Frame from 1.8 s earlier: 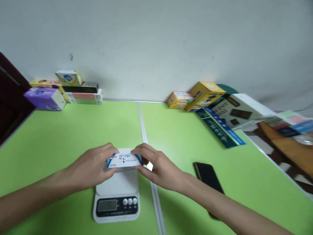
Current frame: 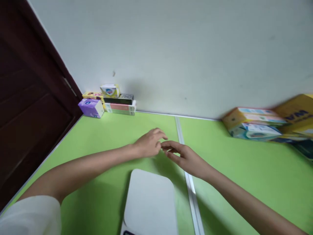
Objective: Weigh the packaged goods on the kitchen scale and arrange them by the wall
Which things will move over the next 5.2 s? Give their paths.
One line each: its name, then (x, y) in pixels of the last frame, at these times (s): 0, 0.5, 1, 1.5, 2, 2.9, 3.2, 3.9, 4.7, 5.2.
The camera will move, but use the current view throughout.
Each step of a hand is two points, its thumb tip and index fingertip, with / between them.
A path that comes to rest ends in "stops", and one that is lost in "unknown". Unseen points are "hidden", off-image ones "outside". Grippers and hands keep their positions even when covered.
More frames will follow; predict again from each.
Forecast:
yellow and white soap box: (111, 91) (113, 92) (117, 93) (153, 183) (148, 199) (281, 184) (301, 134) (289, 121) (277, 121) (277, 121)
left hand: (159, 143)/(168, 141) (108, 101)/(102, 90) (111, 105)/(109, 87) (134, 228)/(131, 179) (127, 210)/(131, 178) (265, 186)/(250, 167) (281, 136)/(283, 127) (260, 131)/(253, 112) (165, 219)/(149, 210) (113, 118)/(113, 107)

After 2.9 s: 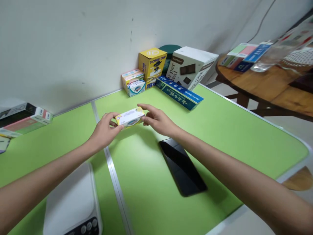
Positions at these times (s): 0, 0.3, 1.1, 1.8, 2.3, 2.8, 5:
yellow and white soap box: (130, 118) (139, 82) (139, 76) (136, 79) stops
black and silver R&O toothpaste box: (16, 114) (16, 114) (16, 114) (16, 114) (16, 114) (23, 119) (114, 191)
left hand: (123, 125)/(121, 117) (134, 88)/(133, 82) (134, 89)/(127, 78) (71, 198)/(52, 206) (16, 145)/(10, 133) (20, 133)/(7, 128) (84, 186)/(88, 164)
right hand: (140, 117)/(134, 106) (144, 91)/(147, 79) (139, 98)/(142, 83) (61, 196)/(50, 222) (36, 129)/(36, 123) (39, 120)/(40, 112) (148, 198)/(145, 176)

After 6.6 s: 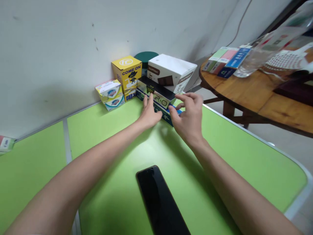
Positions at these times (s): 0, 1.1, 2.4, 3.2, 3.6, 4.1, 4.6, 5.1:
pink toothpaste box: outside outside outside outside (131, 135) (147, 105) (149, 104) (146, 107)
left hand: (160, 114)/(152, 93) outside outside unknown
right hand: (170, 106)/(171, 98) outside/(4, 170) outside/(39, 226) outside (144, 164)/(149, 153) (149, 133)/(148, 118) (159, 128)/(157, 121) (161, 133)/(168, 118)

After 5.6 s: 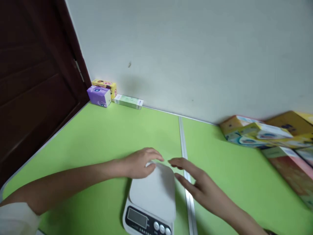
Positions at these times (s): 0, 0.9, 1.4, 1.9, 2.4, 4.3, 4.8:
light green toothpaste box: (129, 102) (135, 106) (165, 166) (145, 178) (195, 212) hidden hidden
left hand: (155, 163)/(163, 160) (123, 110)/(119, 104) (131, 189)/(128, 160) (116, 170)/(117, 162) (163, 183)/(158, 165) (150, 188)/(163, 170) (98, 105)/(90, 96)
right hand: (178, 171)/(170, 164) (145, 110)/(142, 106) (199, 195)/(198, 169) (191, 199)/(186, 188) outside (165, 211)/(148, 184) (112, 114)/(115, 106)

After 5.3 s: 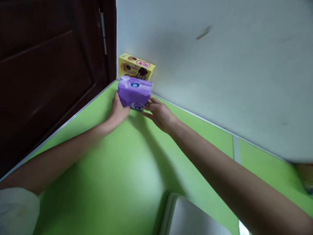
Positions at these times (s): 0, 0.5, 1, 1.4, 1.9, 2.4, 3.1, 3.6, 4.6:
purple tissue pack: (134, 93) outside outside outside outside outside outside stops
yellow cookie box: (136, 68) (136, 68) (136, 68) (136, 68) (136, 68) (136, 68) (136, 68) (136, 68) (142, 80)
left hand: (128, 107)/(119, 90) outside/(182, 212) outside/(176, 204) outside outside outside outside outside (127, 95)/(125, 77)

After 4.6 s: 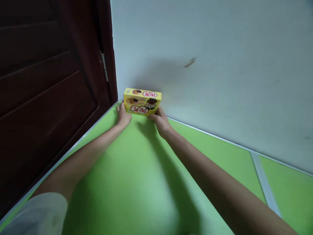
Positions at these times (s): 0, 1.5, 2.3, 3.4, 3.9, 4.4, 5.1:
yellow cookie box: (142, 102) hidden hidden hidden hidden hidden outside

